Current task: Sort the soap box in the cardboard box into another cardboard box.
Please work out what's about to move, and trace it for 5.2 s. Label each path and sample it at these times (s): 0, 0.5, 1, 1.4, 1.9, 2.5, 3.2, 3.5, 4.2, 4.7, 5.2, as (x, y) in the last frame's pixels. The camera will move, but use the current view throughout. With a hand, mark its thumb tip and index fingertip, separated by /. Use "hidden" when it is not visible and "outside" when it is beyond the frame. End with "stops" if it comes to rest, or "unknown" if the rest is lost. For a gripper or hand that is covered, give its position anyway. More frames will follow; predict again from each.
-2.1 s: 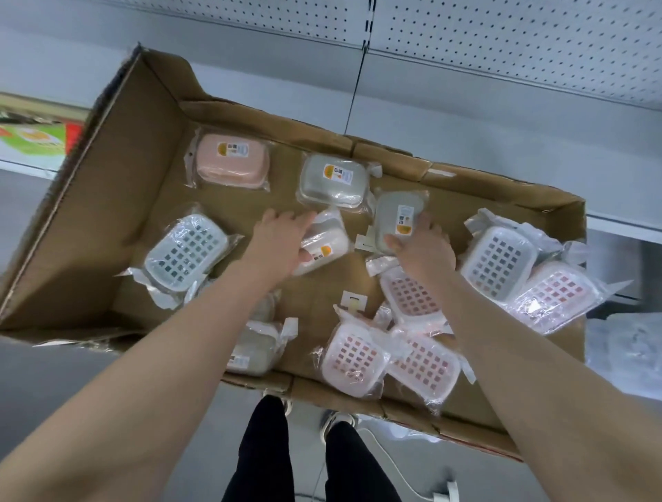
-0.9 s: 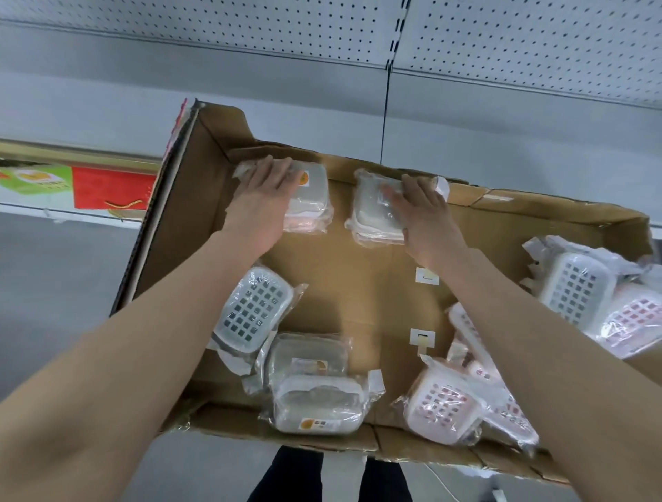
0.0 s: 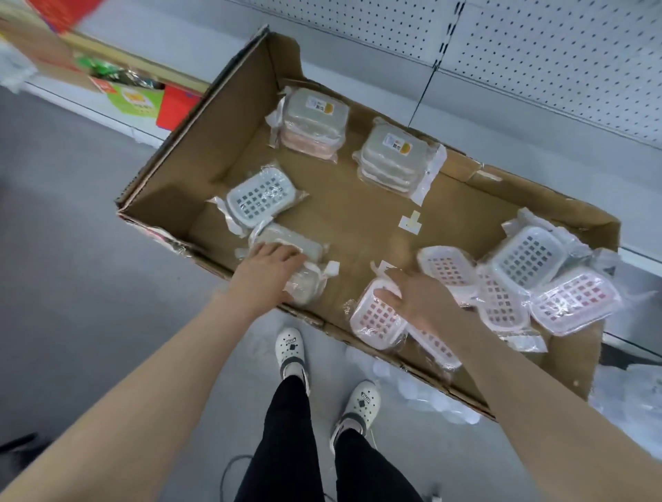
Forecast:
gray soap box in plastic wrap: (316, 114) (316, 114) (316, 114) (316, 114) (316, 114) (319, 114) (312, 179) (350, 204) (395, 193) (387, 198) (387, 198)
gray soap box in plastic wrap: (295, 283) (244, 233) (266, 212) (314, 91) (307, 182) (288, 204) stops
gray soap box in plastic wrap: (292, 243) (291, 213) (324, 192) (413, 129) (372, 209) (384, 223) (384, 223) (384, 223) (384, 223) (384, 223) hidden
green soap box with white slotted base: (261, 197) (261, 197) (261, 197) (261, 197) (261, 197) (261, 197) (261, 197) (261, 197) (261, 197) (261, 197) (261, 156)
pink soap box with white slotted base: (448, 271) (448, 271) (448, 271) (448, 271) (448, 271) (448, 271) (448, 271) (448, 271) (448, 271) (439, 266) (410, 157)
left hand: (290, 293)/(304, 254) (231, 234)/(229, 200) (269, 235)/(254, 191) (303, 112)/(309, 62) (302, 203)/(317, 160) (313, 131)/(317, 86) (303, 200)/(301, 153) (335, 222)/(340, 171) (382, 211)/(391, 174) (343, 239)/(349, 194) (275, 182)/(269, 142)
right hand: (378, 289)/(382, 271) (302, 256)/(302, 209) (331, 218)/(344, 173) (410, 164)/(440, 117) (382, 234)/(384, 186) (389, 174)/(403, 133) (401, 179)/(415, 147) (399, 173)/(405, 139) (425, 169)/(422, 144) (422, 258)/(452, 242) (387, 162)/(437, 124)

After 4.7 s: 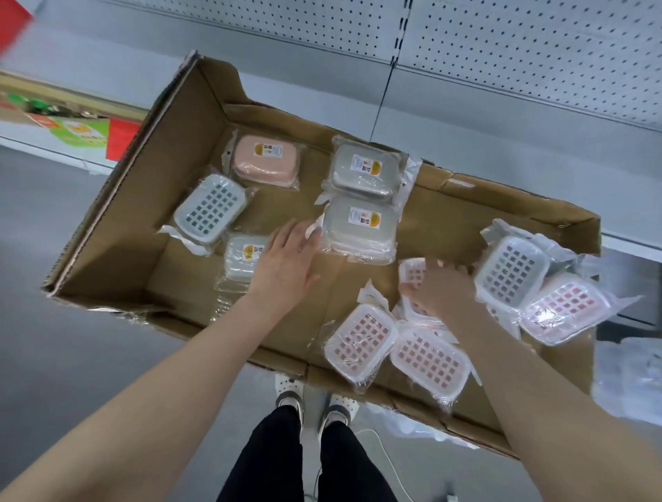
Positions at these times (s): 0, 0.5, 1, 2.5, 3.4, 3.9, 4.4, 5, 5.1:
gray soap box in plastic wrap: (247, 257) (247, 257) (247, 257) (240, 262) (309, 291) stops
green soap box with white slotted base: (210, 209) (210, 200) (211, 194) (209, 230) (268, 252) (285, 274) (233, 281) (249, 287) (249, 287)
pink soap box with white slotted base: (420, 290) (370, 185) (307, 160) (251, 174) stops
pink soap box with white slotted base: (360, 342) (360, 342) (360, 342) (360, 342) (359, 339) (379, 293) (367, 324) (382, 325) (392, 324)
pink soap box with white slotted base: (429, 363) (429, 363) (429, 363) (429, 363) (429, 363) (429, 363) (429, 363) (431, 368) (441, 372)
left hand: (313, 278)/(313, 229) (230, 226)/(217, 183) (218, 228)/(196, 160) (194, 252)/(198, 201) (273, 279)/(259, 214) (285, 307)/(272, 246) (293, 318)/(312, 260) (375, 315)/(404, 305) (377, 324)/(405, 296)
right hand: (401, 285)/(431, 261) (347, 195)/(396, 145) (310, 172)/(321, 143) (239, 245)/(253, 214) (352, 345)/(388, 306) (400, 319)/(401, 283) (358, 348)/(379, 307) (419, 375)/(444, 335) (430, 366)/(456, 339)

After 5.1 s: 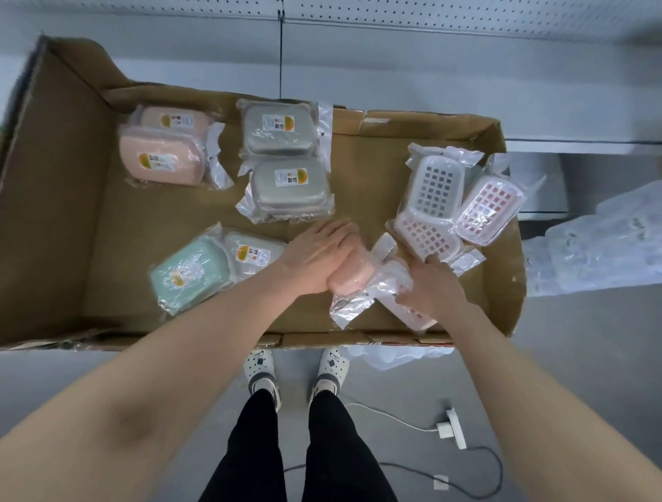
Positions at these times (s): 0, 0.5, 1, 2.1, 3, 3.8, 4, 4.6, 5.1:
pink soap box with white slotted base: (350, 269) (247, 192) (147, 130) (145, 221) (169, 187) (156, 170) (155, 176) stops
pink soap box with white slotted base: (403, 295) (348, 281) (239, 96) (119, 106) (155, 118) (164, 120) stops
pink soap box with white slotted base: (488, 209) (488, 209) (488, 209) (488, 209) (488, 209) (488, 209) (488, 209) (482, 207) (465, 255)
gray soap box with white slotted base: (434, 187) (434, 187) (434, 187) (434, 187) (434, 187) (434, 187) (434, 187) (439, 182) (398, 195)
left hand: (335, 273)/(353, 237) (254, 229)/(219, 172) (142, 160)/(128, 99) (126, 252)/(119, 191) (130, 204)/(138, 147) (180, 183)/(176, 143) (253, 180)/(248, 137) (455, 226)/(463, 178) (389, 230)/(398, 205)
right hand: (394, 295)/(410, 264) (334, 298)/(361, 241) (251, 137)/(293, 70) (151, 146)/(149, 124) (181, 128)/(165, 91) (256, 140)/(246, 107) (338, 176)/(328, 142) (492, 201)/(512, 151) (470, 223)/(488, 216)

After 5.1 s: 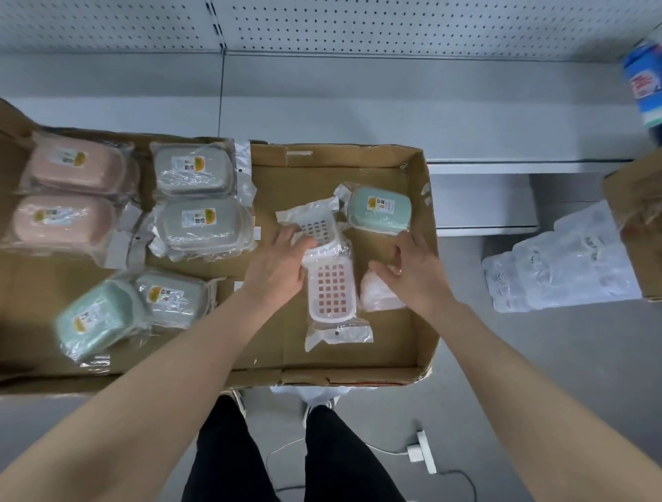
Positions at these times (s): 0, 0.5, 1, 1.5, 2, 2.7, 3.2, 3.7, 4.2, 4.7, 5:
gray soap box in plastic wrap: (171, 299) (171, 299) (171, 299) (171, 299) (171, 299) (171, 299) (171, 299) (171, 299) (166, 301) (219, 296) (172, 212)
green soap box with white slotted base: (96, 319) (96, 319) (96, 319) (96, 319) (96, 319) (96, 319) (96, 319) (96, 319) (108, 311) (132, 321) (177, 311)
pink soap box with white slotted base: (331, 289) (325, 293) (255, 300) (250, 293) (40, 280) outside (12, 216) (23, 215) (36, 212) stops
pink soap box with white slotted base: (383, 289) (389, 336) (365, 294) (360, 286) (245, 194) (111, 154) (77, 155) (62, 156) stops
gray soap box with white slotted base: (316, 230) (283, 206) stops
left hand: (299, 268)/(308, 242) (327, 329)/(338, 284) (253, 318)/(231, 277) (277, 293)/(250, 264) (77, 263)/(58, 230) (46, 249)/(27, 195) (13, 245)/(24, 198) (12, 242)/(19, 206) (110, 344)/(85, 286) (120, 357)/(112, 298) (160, 335)/(163, 279)
right hand: (373, 261)/(393, 253) (367, 329)/(382, 283) (349, 309)/(362, 262) (345, 303)/(359, 260) (223, 229)/(244, 170) (72, 175)/(78, 127) (46, 172)/(31, 135) (66, 167)/(60, 142) (164, 333)/(168, 283) (232, 324)/(218, 267) (193, 241)/(175, 188)

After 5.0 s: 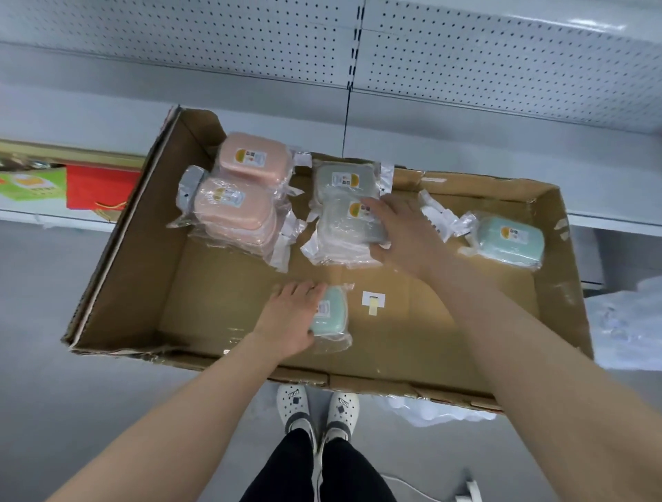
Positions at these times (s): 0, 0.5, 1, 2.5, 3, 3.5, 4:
gray soap box in plastic wrap: (352, 219) (362, 206) stops
green soap box with white slotted base: (322, 311) (307, 304) (324, 309) stops
gray soap box with white slotted base: (422, 231) (420, 235) (419, 232) (421, 246) (425, 295) (409, 273) (351, 223)
green soap box in plastic wrap: (509, 241) (509, 241) (487, 251) (492, 263) (495, 270) (482, 269) (420, 279)
left hand: (311, 330)/(322, 278) (370, 309)/(371, 274) (433, 259)/(423, 208) (444, 273)/(421, 213) (443, 323)/(458, 298) (418, 304)/(425, 247) (344, 247)/(356, 198)
right hand: (373, 248)/(366, 200) (435, 241)/(445, 201) (486, 266)/(503, 234) (485, 275)/(512, 244) (489, 284)/(513, 249) (482, 287)/(503, 248) (417, 295)/(438, 256)

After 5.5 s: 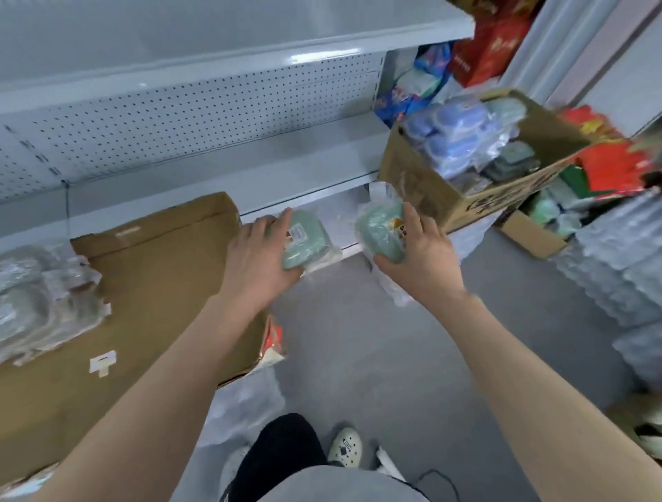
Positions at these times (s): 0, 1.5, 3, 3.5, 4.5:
green soap box with white slotted base: (298, 239) (516, 57) (525, 97) stops
green soap box in plastic wrap: (385, 230) (525, 136) (544, 120) stops
blue soap box in plastic wrap: hidden (491, 118) (491, 118) (491, 118) (486, 97)
blue soap box in plastic wrap: (458, 114) (458, 114) (458, 114) (458, 114) (468, 129)
left hand: (300, 271)/(287, 210) (516, 79)/(504, 43) (537, 123)/(535, 105) (466, 120)/(464, 99) (471, 139)/(468, 104)
right hand: (379, 258)/(410, 208) (536, 146)/(517, 127) (530, 90)/(518, 85) (491, 94)/(476, 78) (491, 103)/(500, 78)

